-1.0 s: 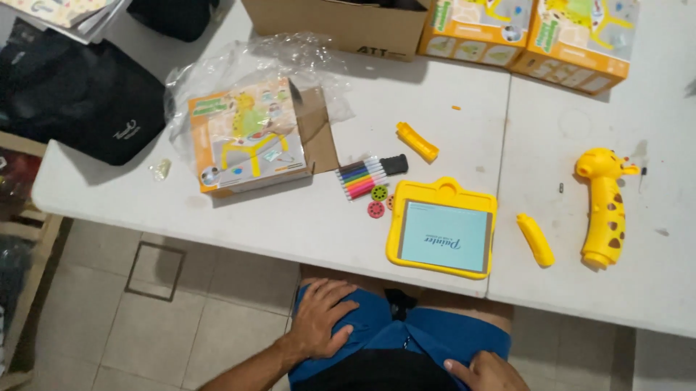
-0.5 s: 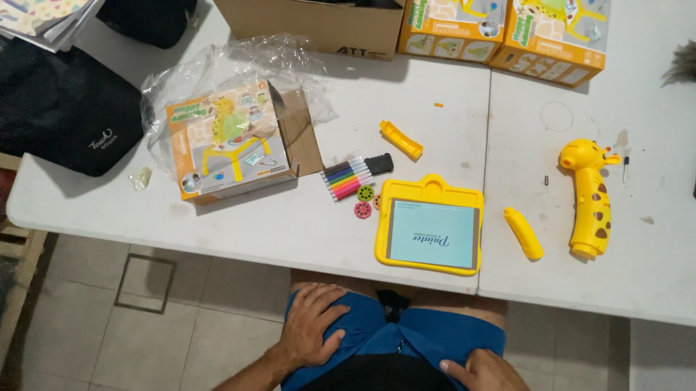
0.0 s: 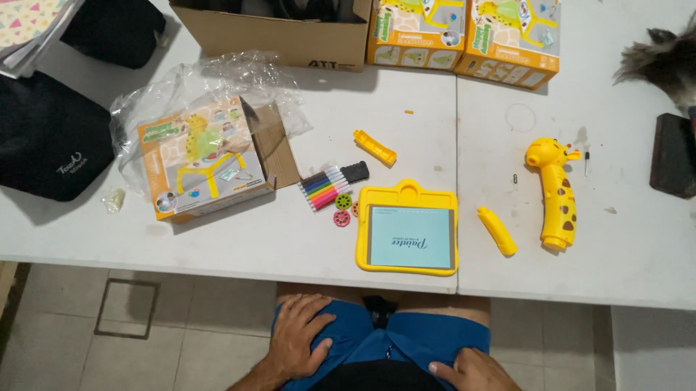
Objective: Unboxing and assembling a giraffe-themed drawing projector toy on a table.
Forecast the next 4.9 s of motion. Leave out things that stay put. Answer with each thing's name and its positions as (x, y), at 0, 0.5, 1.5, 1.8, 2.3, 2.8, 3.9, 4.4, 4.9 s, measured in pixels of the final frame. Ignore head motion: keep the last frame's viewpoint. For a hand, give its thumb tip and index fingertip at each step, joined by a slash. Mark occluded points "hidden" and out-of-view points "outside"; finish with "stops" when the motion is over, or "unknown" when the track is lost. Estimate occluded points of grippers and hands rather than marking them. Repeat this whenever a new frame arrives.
left hand: (330, 338)/(335, 316) (332, 336)/(337, 315) (334, 335)/(338, 315) (332, 335)/(337, 315) (331, 334)/(336, 317) (331, 337)/(333, 317) (354, 320)/(338, 315) (354, 325)/(348, 299) (355, 317)/(350, 294)
right hand: (426, 359)/(453, 376) (422, 358)/(449, 375) (422, 353)/(452, 372) (419, 353)/(450, 372) (414, 346)/(445, 361) (424, 364)/(461, 380) (431, 381)/outside (426, 382)/outside (426, 373)/outside

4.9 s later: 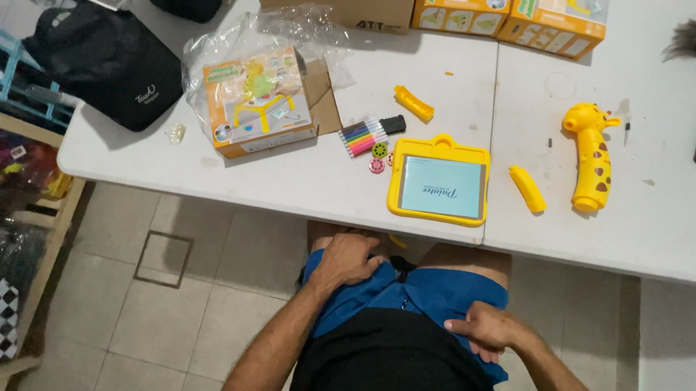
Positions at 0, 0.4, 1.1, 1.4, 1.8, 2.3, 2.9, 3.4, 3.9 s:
left hand: (381, 259)/(378, 242) (386, 259)/(379, 254) (381, 251)/(367, 254) (381, 251)/(363, 258) (381, 249)/(365, 255) (376, 246)/(364, 246) (373, 245)/(364, 240) (377, 246)/(370, 237) (377, 247)/(370, 235)
right hand: (444, 318)/(472, 347) (443, 313)/(471, 341) (440, 312)/(468, 340) (481, 299)/(483, 320) (495, 301)/(506, 290) (491, 313)/(496, 323) (482, 330)/(494, 321) (479, 315)/(489, 323) (484, 311)/(489, 305)

